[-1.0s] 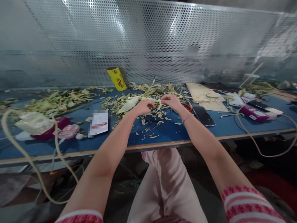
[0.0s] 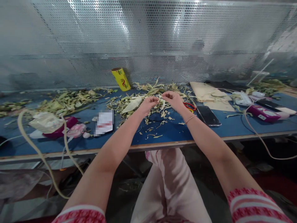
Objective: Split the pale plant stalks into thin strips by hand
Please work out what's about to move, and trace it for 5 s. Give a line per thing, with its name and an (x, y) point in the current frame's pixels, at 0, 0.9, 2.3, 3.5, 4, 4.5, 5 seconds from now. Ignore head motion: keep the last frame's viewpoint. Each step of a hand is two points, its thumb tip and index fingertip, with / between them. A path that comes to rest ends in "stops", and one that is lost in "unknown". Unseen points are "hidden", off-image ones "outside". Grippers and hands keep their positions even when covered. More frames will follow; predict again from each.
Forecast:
pale plant strip: (160, 98) (164, 101) (158, 99) (177, 86) (171, 89) (160, 95) (159, 96)
left hand: (160, 103)/(158, 101) (159, 115)/(164, 113) (158, 104)/(158, 104) (136, 89)/(136, 92) (149, 91)/(149, 95) (159, 97)/(158, 99) (159, 97)/(157, 100)
right hand: (162, 97)/(161, 97) (164, 97)/(163, 96) (160, 100)/(159, 99) (177, 86)/(178, 86) (171, 90)/(171, 89) (164, 95)/(163, 95) (163, 94)/(163, 94)

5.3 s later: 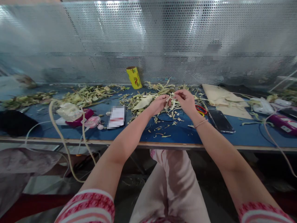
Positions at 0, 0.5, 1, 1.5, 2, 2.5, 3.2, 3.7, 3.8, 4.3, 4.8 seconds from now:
right hand: (175, 95)/(174, 94) (174, 94)/(174, 94) (173, 95)/(175, 94) (173, 97)/(172, 96) (173, 97)/(170, 97) (172, 98)/(171, 95) (171, 99)/(170, 99) (171, 102)/(170, 102) stops

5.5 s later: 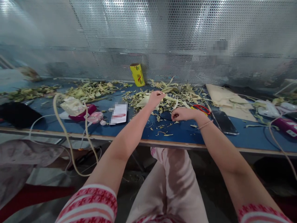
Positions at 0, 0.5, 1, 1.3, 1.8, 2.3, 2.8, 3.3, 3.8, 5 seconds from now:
pale plant strip: (166, 95) (171, 98) (174, 98) (176, 97) (173, 95) (173, 96) (174, 98) (172, 97) (172, 99) (171, 99)
thin black cord: (170, 119) (177, 103) (174, 102) (175, 102) (171, 100) (171, 100) (174, 102) (175, 102) (173, 104) (172, 108)
left hand: (165, 95)/(163, 98) (171, 99)/(169, 101) (174, 102)/(174, 102) (175, 99)/(175, 99) (171, 95)/(171, 96) unknown
right hand: (175, 121)/(173, 122) (178, 102)/(177, 103) (176, 99)/(175, 99) (177, 98)/(177, 100) (176, 99)/(176, 98) (175, 99)/(175, 99) (176, 98)/(173, 100) (176, 98)/(173, 99) (177, 102)/(170, 101) (177, 104)/(174, 105)

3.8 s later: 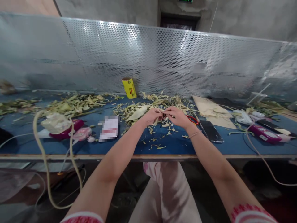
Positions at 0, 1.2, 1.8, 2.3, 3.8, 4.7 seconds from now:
left hand: (163, 116)/(164, 117) (164, 116)/(161, 116) (163, 115)/(161, 115) (163, 114)/(159, 114) (165, 107)/(161, 109) (164, 110)/(160, 111)

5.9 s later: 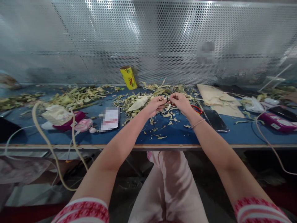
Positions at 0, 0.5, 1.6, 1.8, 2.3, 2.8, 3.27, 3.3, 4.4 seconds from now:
thin black cord: (167, 103) (166, 103) (165, 106) (164, 107) (164, 109) (165, 110) (165, 110) (165, 110) (166, 103)
left hand: (170, 100)/(164, 102) (171, 102)/(164, 103) (172, 101)/(168, 103) (172, 102)/(167, 104) (170, 104)/(167, 105) (172, 108)/(168, 107) (171, 112)/(168, 111) (171, 112)/(168, 111) (167, 98)/(163, 99)
right hand: (168, 98)/(170, 98) (168, 98)/(170, 99) (170, 96)/(171, 96) (171, 95)/(173, 96) (172, 94)/(173, 95) (172, 92)/(175, 94) (172, 92)/(175, 95) (172, 93)/(175, 95) (165, 103)/(170, 105)

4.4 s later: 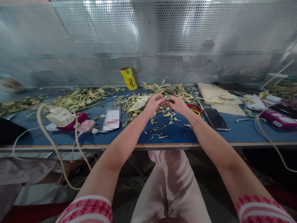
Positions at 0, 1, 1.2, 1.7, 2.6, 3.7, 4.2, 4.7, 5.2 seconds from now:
red and yellow handled scissors: (194, 109) (194, 109) (194, 109) (187, 105) (178, 100) (171, 103) stops
pale plant strip: (166, 99) (161, 101) (163, 100) (158, 99) (155, 97) stops
thin black cord: (166, 103) (162, 103) (163, 103) (157, 104) (157, 99) (158, 93) stops
left hand: (167, 97)/(163, 99) (161, 96)/(160, 98) (164, 96)/(162, 99) (159, 93)/(156, 97) (156, 97)/(154, 95) (156, 95)/(155, 92) stops

